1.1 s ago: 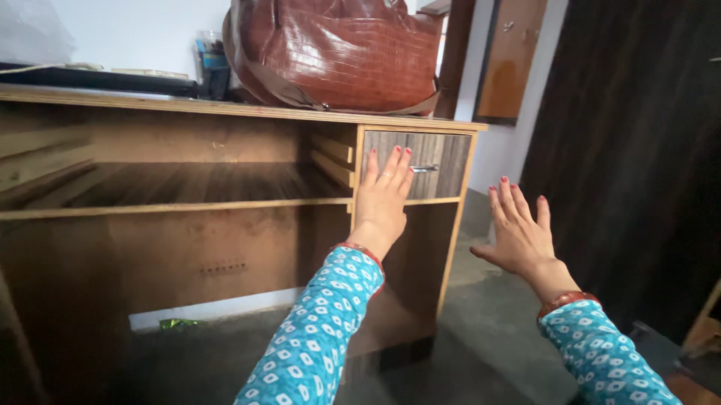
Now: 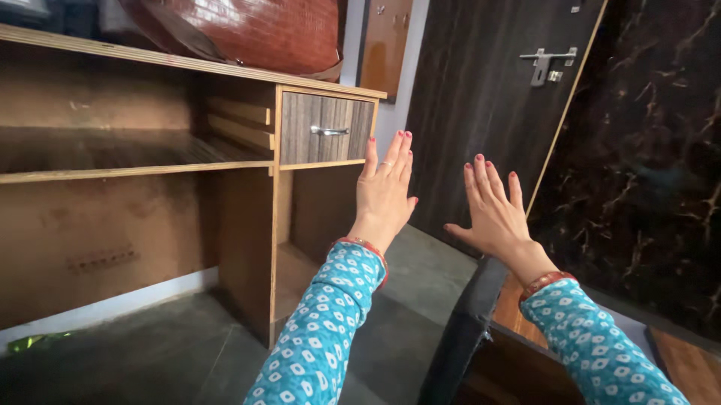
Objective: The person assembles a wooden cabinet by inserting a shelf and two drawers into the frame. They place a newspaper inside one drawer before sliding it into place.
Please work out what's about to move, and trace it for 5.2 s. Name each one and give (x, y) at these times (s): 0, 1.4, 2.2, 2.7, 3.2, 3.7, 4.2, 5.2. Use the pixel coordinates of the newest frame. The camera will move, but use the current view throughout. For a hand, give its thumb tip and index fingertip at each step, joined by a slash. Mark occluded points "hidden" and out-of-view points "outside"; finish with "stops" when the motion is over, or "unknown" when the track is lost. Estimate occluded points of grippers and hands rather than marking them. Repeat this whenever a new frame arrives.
wooden box stool with black padded seat: (541, 366) (541, 366) (541, 366) (602, 358) (579, 355) (573, 364) (587, 389) (628, 382)
left hand: (415, 200)/(408, 150) (532, 267)/(560, 226) (523, 359)/(513, 284) (496, 342)/(500, 287) (475, 340)/(491, 290) (520, 353)/(533, 339) (548, 387)/(552, 386) (614, 352)/(610, 343)
right hand: (448, 231)/(471, 167) (560, 297)/(594, 240) (521, 313)/(551, 281) (531, 306)/(537, 317) (527, 316)/(531, 326) (526, 326)/(523, 333) outside (675, 392)/(650, 378)

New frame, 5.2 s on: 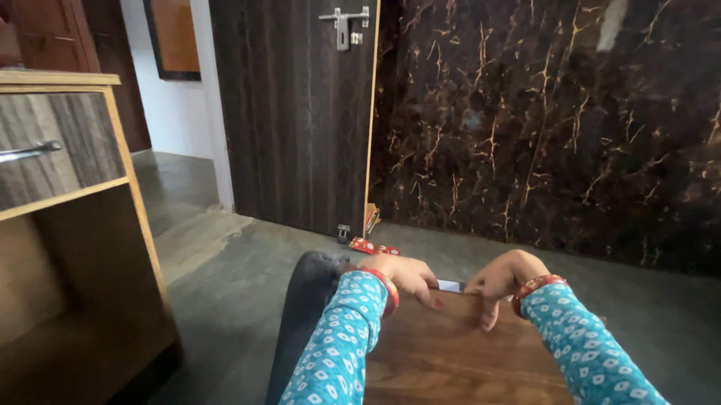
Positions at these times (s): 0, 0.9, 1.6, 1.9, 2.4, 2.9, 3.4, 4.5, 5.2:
wooden box stool with black padded seat: (439, 354) (436, 339) (390, 318) (350, 302) (337, 325) (340, 317) (370, 311) (347, 328) (346, 331)
left hand: (435, 309)/(436, 294) (437, 253)/(427, 236) (337, 246)/(318, 210) (337, 248)/(299, 223) (331, 295)/(292, 255) (324, 293)/(299, 260) (324, 293)/(298, 257) (284, 310)/(281, 333) (327, 355)/(309, 320)
right hand: (488, 327)/(472, 315) (423, 271)/(437, 243) (330, 215)/(347, 223) (300, 219)/(299, 202) (325, 245)/(303, 240) (323, 243)/(310, 239) (322, 246)/(303, 218) (312, 221)/(340, 198) (336, 214)/(353, 193)

